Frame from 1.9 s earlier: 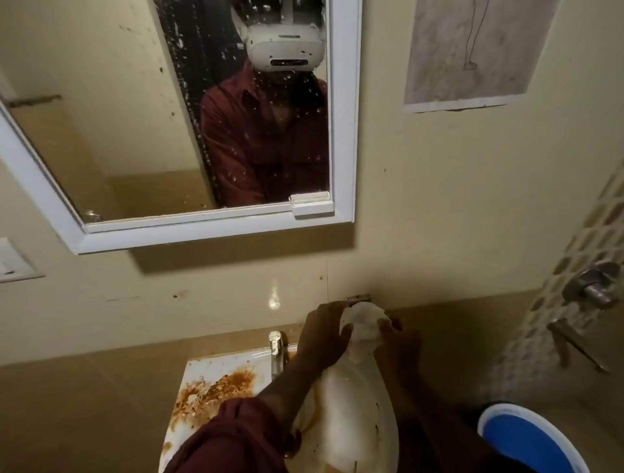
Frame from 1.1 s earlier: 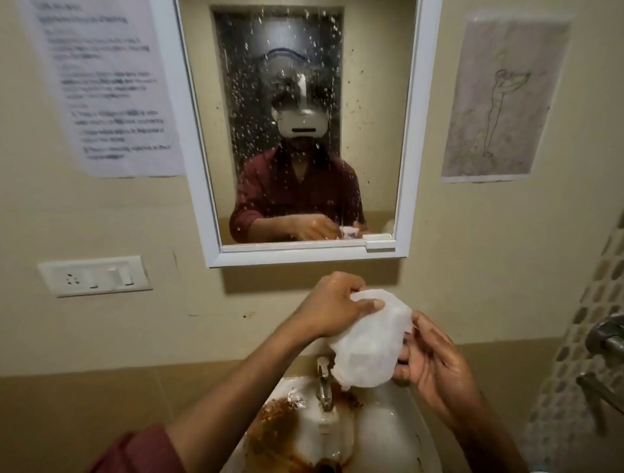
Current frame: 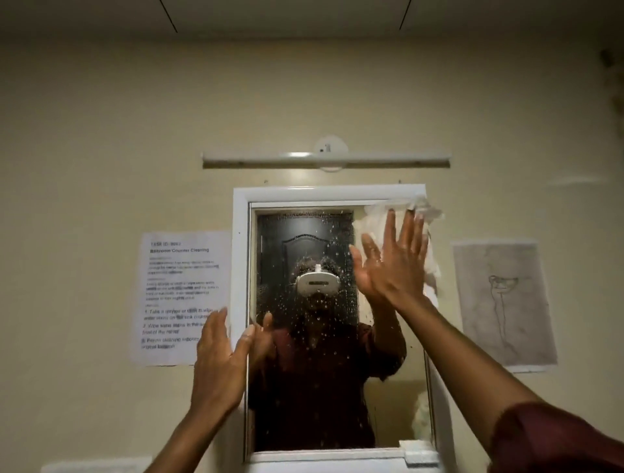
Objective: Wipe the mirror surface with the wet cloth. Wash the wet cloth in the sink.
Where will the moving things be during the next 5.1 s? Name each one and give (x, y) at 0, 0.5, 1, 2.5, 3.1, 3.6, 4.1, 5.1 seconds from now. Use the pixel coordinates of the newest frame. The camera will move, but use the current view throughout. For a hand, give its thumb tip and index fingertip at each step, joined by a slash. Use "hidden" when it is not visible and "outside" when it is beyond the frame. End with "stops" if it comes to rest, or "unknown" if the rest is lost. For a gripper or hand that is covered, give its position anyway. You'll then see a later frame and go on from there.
white wet cloth: (402, 234) (263, 240) (377, 277) (388, 369) (268, 435) (397, 394) outside outside
left hand: (252, 328)/(229, 307) (237, 332)/(237, 318) (227, 334)/(245, 322) (206, 346)/(233, 332) (207, 398)/(232, 379) (223, 447)/(222, 426) outside outside
right hand: (363, 233)/(396, 211) (232, 273)/(248, 229) (317, 284)/(352, 259) (358, 394)/(378, 356) outside/(242, 436) (388, 434)/(383, 394) outside outside

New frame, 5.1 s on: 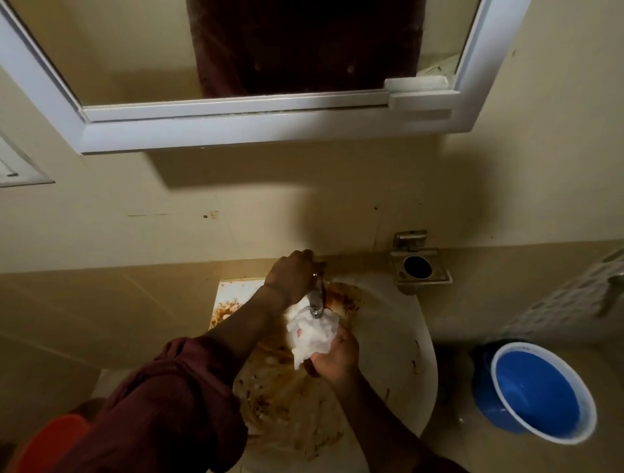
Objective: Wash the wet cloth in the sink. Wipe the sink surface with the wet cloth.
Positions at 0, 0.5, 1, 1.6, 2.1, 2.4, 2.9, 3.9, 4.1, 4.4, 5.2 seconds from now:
white wet cloth: (311, 333) (357, 299) (372, 283) (340, 298) (313, 334) (347, 309) (340, 295) (334, 425) (310, 448) (343, 377) (339, 370)
left hand: (312, 277)/(326, 266) (305, 277)/(327, 261) (303, 284)/(326, 258) (301, 292)/(302, 283) (281, 314)/(297, 320) (289, 317)/(315, 324) (288, 318)/(318, 326) (283, 308)/(309, 318) (266, 311)/(294, 321) (261, 319)/(291, 326) (293, 332)/(311, 340)
right hand: (309, 339)/(319, 324) (349, 294)/(343, 294) (353, 304)/(368, 282) (349, 314)/(337, 298) (318, 330)/(317, 328) (352, 312)/(351, 305) (338, 313)/(340, 280) (331, 447)/(321, 417) (328, 472)/(312, 445) (334, 419)/(333, 377) (354, 352)/(337, 362)

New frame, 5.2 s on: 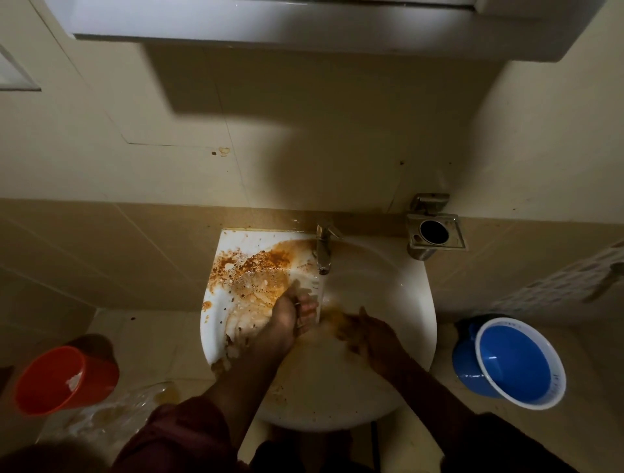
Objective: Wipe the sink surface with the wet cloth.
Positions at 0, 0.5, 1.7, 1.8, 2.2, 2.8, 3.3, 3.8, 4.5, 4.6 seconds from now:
white wet cloth: (340, 327) (332, 303) (396, 259) (384, 257) (333, 252) (326, 292) (310, 278) (280, 244) (211, 263) (239, 241)
left hand: (297, 286)/(314, 296) (327, 288)/(325, 292) (306, 297)/(308, 289) (307, 301)/(310, 294) (312, 290)/(310, 291) (318, 288)/(321, 287) (287, 269)/(285, 255) (188, 308)/(180, 294) (180, 311)/(196, 300) (182, 309)/(200, 301)
right hand: (357, 310)/(339, 319) (335, 296)/(328, 298) (383, 264)/(389, 253) (366, 266)/(386, 249) (338, 257)/(329, 245) (321, 282)/(322, 281) (303, 290)/(304, 277) (257, 262)/(280, 243) (205, 294)/(211, 257) (213, 273)/(231, 239)

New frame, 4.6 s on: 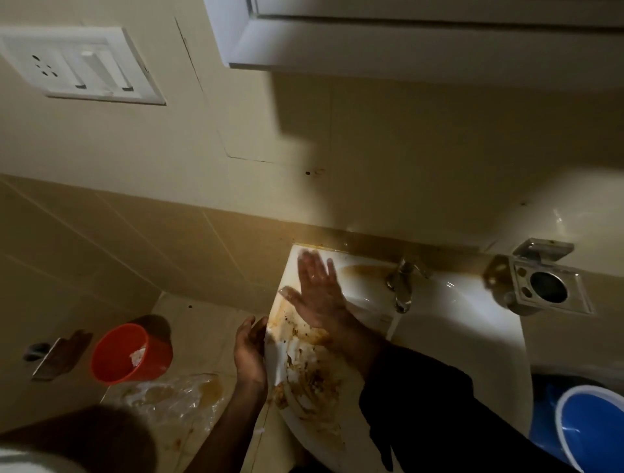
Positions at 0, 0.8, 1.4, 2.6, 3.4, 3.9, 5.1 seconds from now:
white wet cloth: (311, 260) (279, 314) (366, 366) (452, 290) (387, 326) (362, 272) (348, 439)
left hand: (251, 324)/(268, 319) (236, 331)/(249, 323) (255, 332)/(258, 326) (376, 328)/(380, 329) (376, 329)/(389, 329) (268, 310)/(280, 302) (240, 391)/(251, 373)
right hand: (283, 290)/(302, 256) (250, 344)/(273, 311) (361, 364)/(353, 368) (432, 309)/(445, 284) (382, 335)/(380, 324) (358, 282)/(362, 265) outside/(321, 423)

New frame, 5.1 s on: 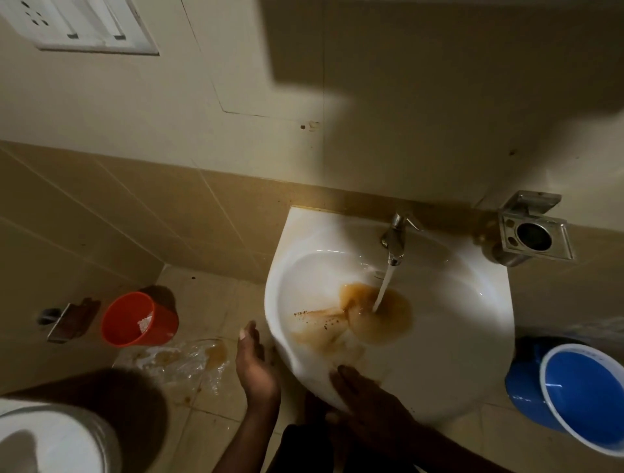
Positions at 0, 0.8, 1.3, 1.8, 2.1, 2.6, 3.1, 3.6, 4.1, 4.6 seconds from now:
white wet cloth: (342, 375) (323, 321) (417, 376) (374, 284) (387, 279) (400, 289) (385, 283) (389, 278) (422, 272) (412, 239)
left hand: (243, 334)/(253, 321) (265, 314)/(276, 303) (292, 303)/(292, 295) (346, 290)/(350, 286) (379, 280)/(387, 286) (390, 277)/(395, 270) (389, 286)/(389, 279) (387, 282)/(388, 281) (358, 276)/(364, 268) (380, 269)/(378, 278)
right hand: (320, 419)/(318, 364) (292, 343)/(306, 330) (412, 378)/(410, 382) (375, 282)/(365, 271) (393, 269)/(381, 270) (408, 280)/(403, 289) (393, 285)/(387, 285) (389, 273)/(385, 274) (411, 277)/(416, 268) (396, 261)/(406, 229)

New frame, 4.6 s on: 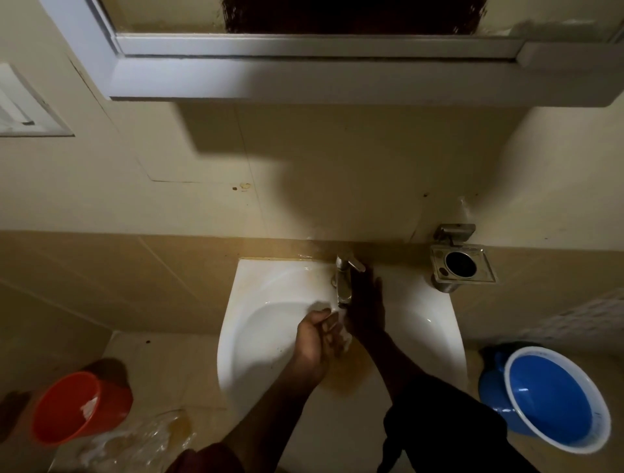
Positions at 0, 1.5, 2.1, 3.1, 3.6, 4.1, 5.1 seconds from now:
white wet cloth: (360, 278) hidden (279, 339) (264, 406) (418, 332) (344, 340) (428, 322)
left hand: (330, 316)/(328, 326) (255, 350)/(261, 340) (169, 380)/(177, 367) (187, 390)/(194, 383) (204, 387)/(212, 380) (202, 400)/(211, 391) (337, 301)/(351, 312)
right hand: (348, 301)/(353, 268) (289, 293)/(325, 271) (237, 370)/(260, 369) (239, 453)/(275, 404) (428, 358)/(414, 341) (343, 328)/(335, 329) (430, 357)/(420, 323)

